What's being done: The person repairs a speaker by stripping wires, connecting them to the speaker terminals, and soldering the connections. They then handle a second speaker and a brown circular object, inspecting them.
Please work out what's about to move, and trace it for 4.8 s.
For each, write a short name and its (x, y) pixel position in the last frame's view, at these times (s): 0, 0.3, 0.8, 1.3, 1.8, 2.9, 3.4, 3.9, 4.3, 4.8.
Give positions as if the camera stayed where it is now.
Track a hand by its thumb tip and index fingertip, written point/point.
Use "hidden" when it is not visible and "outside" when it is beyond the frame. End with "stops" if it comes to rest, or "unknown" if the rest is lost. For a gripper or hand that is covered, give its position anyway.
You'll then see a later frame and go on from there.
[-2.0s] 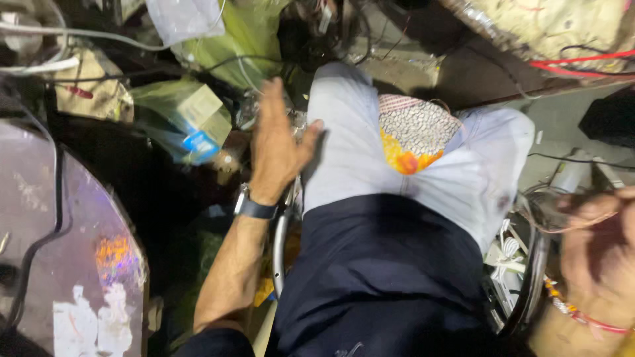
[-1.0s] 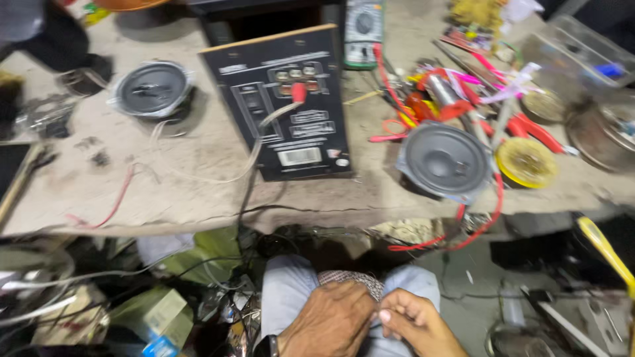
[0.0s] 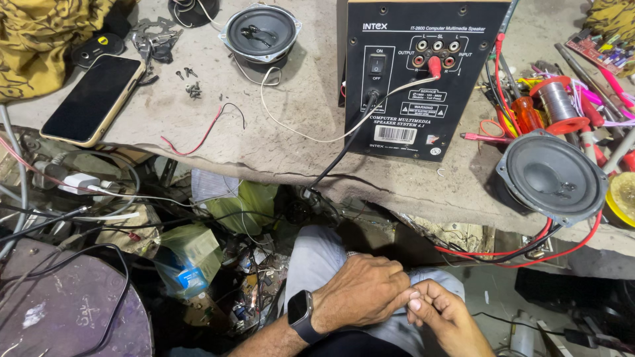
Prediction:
round grey speaker driver: (552, 178) (552, 178) (552, 178) (552, 178) (552, 178) (531, 190) (536, 188) (549, 206) (554, 206) (555, 199)
short thin copper wire: hidden hidden hidden hidden (450, 296) (589, 253) (571, 233) (541, 234) (532, 225) (532, 223)
left hand: (413, 297)/(392, 292) (412, 301)/(399, 290) (392, 301)/(403, 292) (442, 283)/(438, 258) (592, 253)/(548, 100) (528, 161)/(510, 156) (553, 236)/(494, 117) (522, 255)/(530, 148) (516, 251)/(517, 149) (514, 246)/(537, 132)
right hand: (413, 302)/(405, 302) (415, 301)/(406, 302) (417, 302)/(408, 306) (419, 301)/(413, 297) (456, 304)/(448, 301) (600, 266)/(609, 257) (575, 246)/(587, 238) (548, 243)/(553, 230) (541, 234)/(546, 225) (555, 233)/(545, 218)

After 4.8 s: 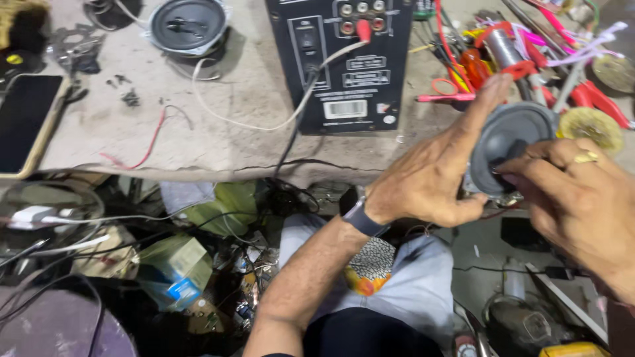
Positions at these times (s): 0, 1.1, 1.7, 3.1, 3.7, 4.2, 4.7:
round grey speaker driver: (513, 147) (498, 125) (498, 125) (510, 134) (516, 133) (517, 131) (526, 132)
short thin copper wire: (498, 174) (523, 198) (454, 231) (504, 155) (495, 162) (498, 163) hidden
left hand: (482, 199)/(486, 80) (474, 190)/(474, 155) (438, 234)/(449, 220) (481, 156)/(463, 141) (484, 172)/(466, 133) (490, 173)/(475, 130) (491, 178)/(478, 130)
right hand: (520, 180)/(509, 167) (544, 182)/(539, 184) (471, 234)/(455, 230) (520, 155)/(521, 149) (507, 166)/(514, 157) stops

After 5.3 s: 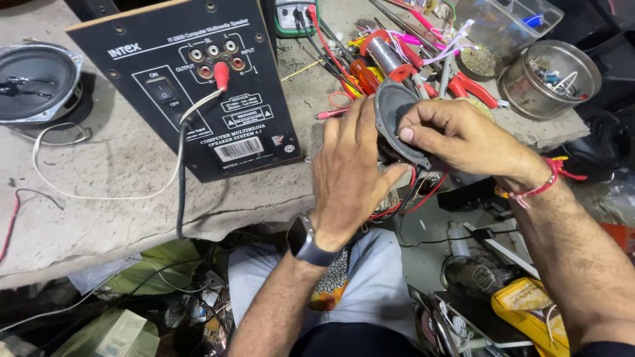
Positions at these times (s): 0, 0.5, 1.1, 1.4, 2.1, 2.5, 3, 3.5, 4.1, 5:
round grey speaker driver: (399, 125) (392, 133) (387, 132) (386, 135) (379, 146) (391, 151) (388, 152) (387, 148) (396, 142) (376, 186)
short thin copper wire: hidden hidden (428, 102) (424, 107) (402, 136) (404, 160) (380, 155) (379, 149) (390, 240) (323, 210)
left hand: (410, 173)/(375, 96) (412, 169)/(360, 101) (403, 173)/(352, 105) (401, 175)/(353, 105) (357, 180)/(351, 125) (360, 179)/(365, 121) (354, 177)/(363, 119) (361, 179)/(362, 120) (360, 228)/(343, 195) (347, 215)/(329, 192)
right hand: (410, 132)/(406, 135) (429, 109)/(424, 113) (440, 105)/(436, 114) (436, 107)/(433, 115) (414, 139)/(405, 129) (418, 163)/(417, 152) (385, 156)/(396, 150) (386, 147)/(394, 145) (402, 248)/(397, 239) (478, 29)/(486, 16)

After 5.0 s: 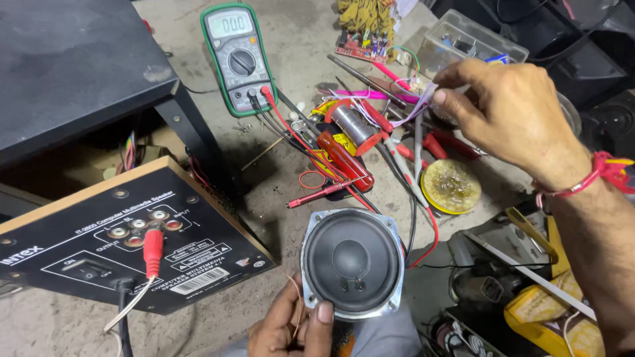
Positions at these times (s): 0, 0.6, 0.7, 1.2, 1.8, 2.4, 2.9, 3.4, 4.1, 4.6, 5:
round grey speaker driver: (352, 264) (351, 284) (347, 270) (322, 238) (331, 249) (320, 256) (322, 244) (334, 233) (326, 231) (333, 227) (330, 237)
short thin copper wire: (297, 302) (290, 326) (288, 305) (263, 267) (277, 279) (271, 284) (260, 243) (276, 222) (275, 221) (283, 212) (277, 228)
pink pen-shaped tool: (325, 191) (325, 191) (307, 187) (388, 168) (362, 224) (354, 211) (363, 161) (342, 142) (339, 153) (344, 140) (407, 107)
left hand: (324, 305)/(302, 275) (316, 334)/(310, 300) (314, 316)/(313, 280) (314, 290)/(275, 251) (319, 296)/(289, 246) (313, 307)/(285, 253) (309, 290)/(273, 227) (311, 258)/(292, 210) (311, 250)/(287, 202) (312, 243)/(290, 191) (308, 251)/(278, 206)
right hand: (434, 95)/(440, 79) (341, 193)/(327, 177) (335, 183)/(326, 169) (374, 191)/(378, 136) (346, 247)/(367, 185) (345, 232)/(354, 177) (359, 167)/(360, 164) (328, 159)/(332, 146) (324, 185)/(327, 167) (324, 157)/(328, 155) (385, 97)/(388, 112)

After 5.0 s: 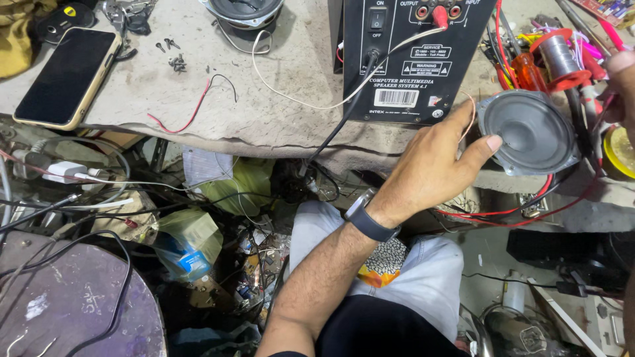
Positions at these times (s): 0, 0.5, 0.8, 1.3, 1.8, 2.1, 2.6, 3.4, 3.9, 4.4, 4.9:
round grey speaker driver: (527, 133) (519, 138) (519, 138) (519, 138) (519, 138) (519, 138) (517, 142) (522, 146) (518, 143) (547, 145) (560, 167)
short thin copper wire: (470, 115) (463, 157) (494, 222) (495, 210) (494, 222) (498, 203) (507, 147) (491, 155) (490, 155) hidden hidden
pink pen-shaped tool: (607, 99) (524, 74) stops
left hand: (496, 138)/(476, 102) (444, 182)/(450, 176) (474, 223)/(474, 214) (477, 211)/(479, 188) (484, 218)/(495, 208) (492, 213)/(490, 195) (510, 196)/(464, 97) (503, 208)/(472, 104) (504, 207)/(469, 100) (575, 206)/(525, 90) (550, 210)/(558, 130)
right hand: (607, 69)/(590, 91) (558, 168)/(557, 159) (479, 220)/(472, 200) (498, 215)/(501, 196) (505, 224)/(501, 203) (507, 216)/(507, 196) (519, 155)/(518, 139) (503, 161)/(508, 151) (495, 163)/(503, 150) (550, 151)/(545, 140) (560, 185)/(573, 169)

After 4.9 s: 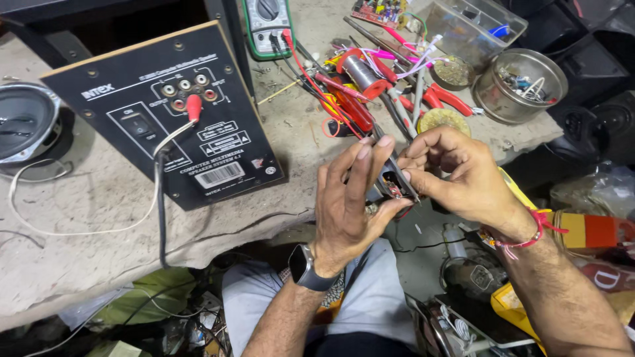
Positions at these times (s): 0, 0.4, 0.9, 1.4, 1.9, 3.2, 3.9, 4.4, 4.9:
round grey speaker driver: (389, 174) (401, 173) (400, 173) (399, 175) (344, 168) (347, 158) (347, 163) (362, 166) (365, 178)
red-handled pliers: (442, 98) (442, 98) (442, 98) (442, 98) (442, 98) (429, 92) (493, 81) (433, 245) (418, 253)
left hand: (409, 202)/(365, 150) (410, 209)/(388, 150) (424, 229)/(402, 153) (405, 203)/(400, 151) (347, 215)/(354, 142) (351, 215)/(354, 136) (351, 210)/(331, 127) (355, 208)/(355, 139) (355, 213)/(351, 163)
right hand: (409, 174)/(411, 156) (419, 178)/(427, 163) (423, 181)/(440, 168) (416, 186)/(428, 171) (360, 179)/(370, 165) (436, 94)/(452, 79) (512, 94)/(520, 83) (441, 270)/(433, 275) (410, 271)/(434, 300)

